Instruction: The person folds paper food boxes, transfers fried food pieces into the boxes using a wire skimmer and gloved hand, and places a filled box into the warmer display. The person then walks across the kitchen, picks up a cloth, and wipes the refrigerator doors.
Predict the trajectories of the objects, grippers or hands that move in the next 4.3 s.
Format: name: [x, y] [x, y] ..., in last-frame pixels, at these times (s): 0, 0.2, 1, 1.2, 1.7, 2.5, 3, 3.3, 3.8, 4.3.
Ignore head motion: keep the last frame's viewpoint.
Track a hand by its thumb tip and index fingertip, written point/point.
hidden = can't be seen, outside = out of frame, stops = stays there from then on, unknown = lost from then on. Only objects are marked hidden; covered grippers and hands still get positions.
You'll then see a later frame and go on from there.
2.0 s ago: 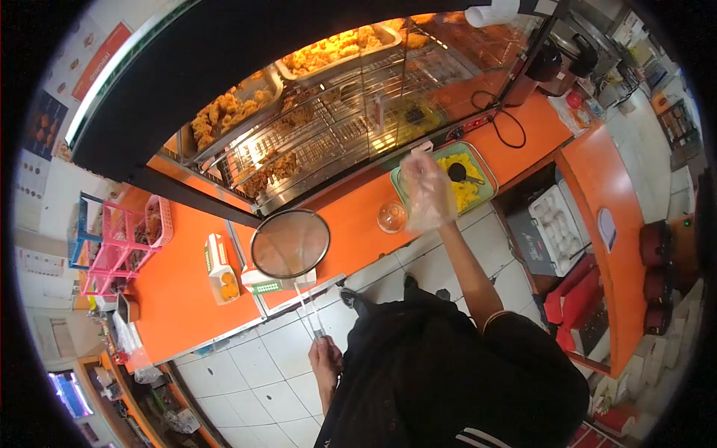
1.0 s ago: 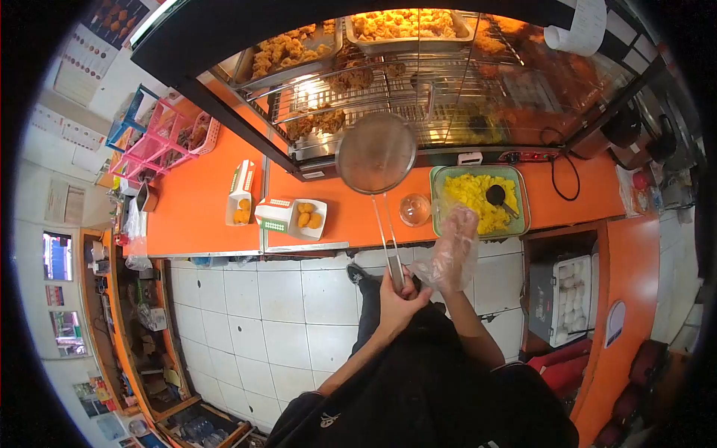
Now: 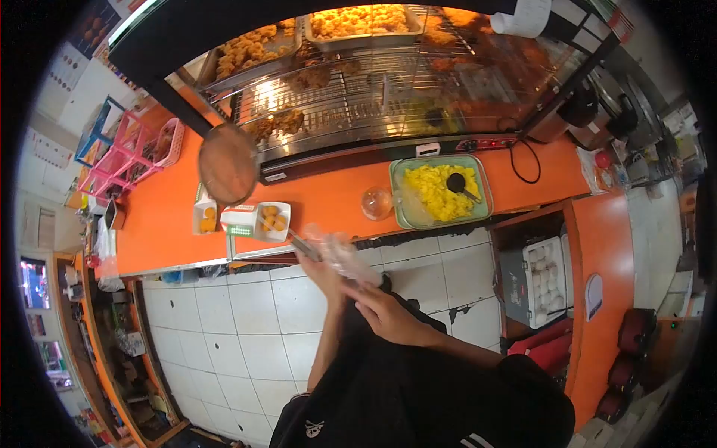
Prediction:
wire mesh skimmer: [234, 172] [222, 181] [271, 197] [254, 215] [220, 234] [186, 221] [206, 190] [195, 200] [222, 185] [223, 187]
paper food box with nuggets: [257, 221] [257, 221] [257, 221] [257, 221] [257, 221] [259, 227] [262, 230] [265, 229] stops
clear plastic glove: [343, 260] [342, 261] [444, 180] [442, 178] [450, 184] stops
left hand: [328, 239]/[311, 234] [320, 242]/[304, 237] [335, 274]/[322, 277] [320, 281]/[311, 287] [288, 292]/[282, 300] [227, 264]/[229, 266] [236, 240]/[240, 236] [231, 238]/[237, 239] [250, 239]/[253, 243] [271, 241]/[260, 244]
right hand: [360, 302]/[350, 280] [368, 286]/[366, 266] [451, 192]/[459, 181] [432, 176]/[442, 161] [352, 143]/[357, 144] [305, 224]/[309, 215] [321, 232]/[326, 219] [322, 231]/[326, 217] [293, 217]/[308, 205] [277, 222]/[299, 210]

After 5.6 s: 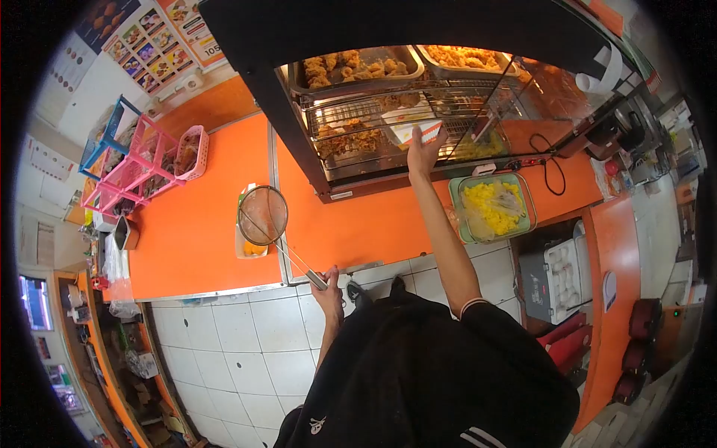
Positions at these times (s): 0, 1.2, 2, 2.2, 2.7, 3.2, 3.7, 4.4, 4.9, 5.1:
wire mesh skimmer: [267, 222] [253, 237] [245, 243] [240, 243] [205, 269] [189, 244] [183, 246] [214, 237] [241, 227] [251, 227]
paper food box with nuggets: [411, 124] [375, 115] [342, 115] stops
paper food box with nuggets: [251, 226] [251, 226] [251, 226] [251, 226] [251, 226] [240, 229] [243, 240] [276, 242] [387, 185] [413, 166]
left hand: [334, 268]/[323, 278] [323, 276]/[315, 286] [316, 280]/[307, 289] [311, 282]/[303, 291] [269, 294]/[269, 303] [239, 261]/[240, 261] [231, 256]/[234, 261] [271, 266]/[269, 269] [288, 284]/[290, 286] [289, 284]/[291, 289]
right hand: [419, 126]/[440, 128] [419, 103]/[418, 100] [399, 117]/[398, 114] [391, 157]/[389, 154] [263, 216]/[272, 214] [258, 213]/[254, 204] [259, 251]/[254, 236] [287, 240]/[287, 225] [406, 197]/[408, 185] [430, 169]/[439, 168]

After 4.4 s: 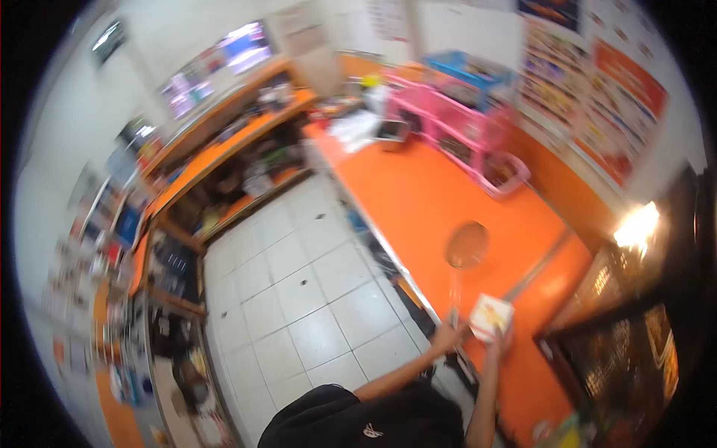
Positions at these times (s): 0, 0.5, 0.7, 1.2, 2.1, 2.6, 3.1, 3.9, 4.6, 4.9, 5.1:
wire mesh skimmer: [465, 253] [498, 285] [507, 298] [510, 296] [509, 305] [511, 301] [506, 329] outside hidden hidden hidden
paper food box with nuggets: [491, 318] [574, 385] [591, 392] [612, 372] [610, 364] [610, 364] [610, 364] hidden hidden hidden hidden
sliding glass warmer door: hidden hidden hidden hidden hidden [624, 390] [603, 345] [631, 314] [631, 314] [631, 314] hidden
left hand: [467, 323]/[459, 319] [464, 351]/[461, 352] [467, 354]/[461, 355] [467, 352]/[459, 353] [467, 359]/[458, 359] [465, 358]/[456, 356] [445, 368]/[438, 365] outside unknown
right hand: [497, 328]/[505, 317] [570, 403]/[576, 396] [594, 404]/[592, 407] [623, 379]/[622, 387] [623, 420]/[626, 423] [612, 388]/[614, 388] [584, 370]/[591, 366] outside unknown

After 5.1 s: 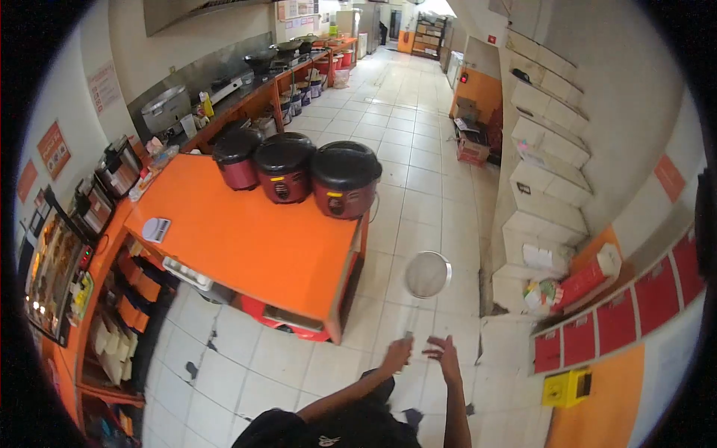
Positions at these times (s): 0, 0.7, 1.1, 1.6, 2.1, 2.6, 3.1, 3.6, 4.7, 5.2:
wire mesh skimmer: [426, 282] [423, 137] [396, 108] [361, 82] [325, 56] [293, 50] [289, 56] [296, 51] hidden hidden
left hand: [411, 338]/[411, 350] [434, 167]/[435, 174] [409, 127]/[410, 133] [373, 93]/[373, 97] [334, 64]/[335, 67] [300, 55]/[300, 58] [295, 59]/[291, 61] [331, 69]/[329, 71] [355, 53]/[354, 54] [365, 51]/[363, 52]
right hand: [451, 335]/[430, 341] [475, 257]/[474, 261] [471, 173]/[471, 174] [422, 111]/[423, 113] [400, 107]/[399, 108] [369, 70]/[369, 71] [369, 81]/[369, 82] [357, 60]/[357, 61] [380, 56]/[381, 56] [383, 48]/[383, 49]

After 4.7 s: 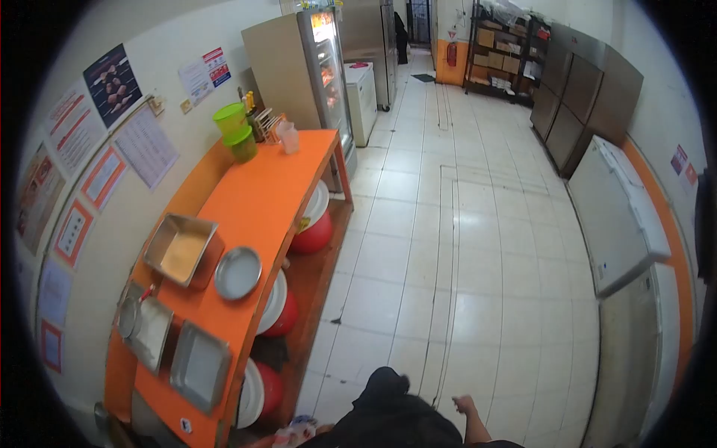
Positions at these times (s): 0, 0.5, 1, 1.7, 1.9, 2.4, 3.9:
pink cloth: [358, 66] [358, 66] [358, 66] [358, 66] [358, 66] [357, 65] [412, 44]
left hand: [318, 423]/[314, 425] [373, 276]/[367, 282] [395, 142]/[392, 145] [387, 115]/[387, 118] [380, 84]/[381, 85] [402, 84]/[403, 85] [407, 43]/[408, 43]
right hand: [452, 401]/[455, 407] [461, 233]/[460, 235] [467, 194]/[467, 198] [419, 97]/[420, 100] [396, 84]/[398, 86] [363, 62]/[362, 61] [409, 38]/[408, 39]

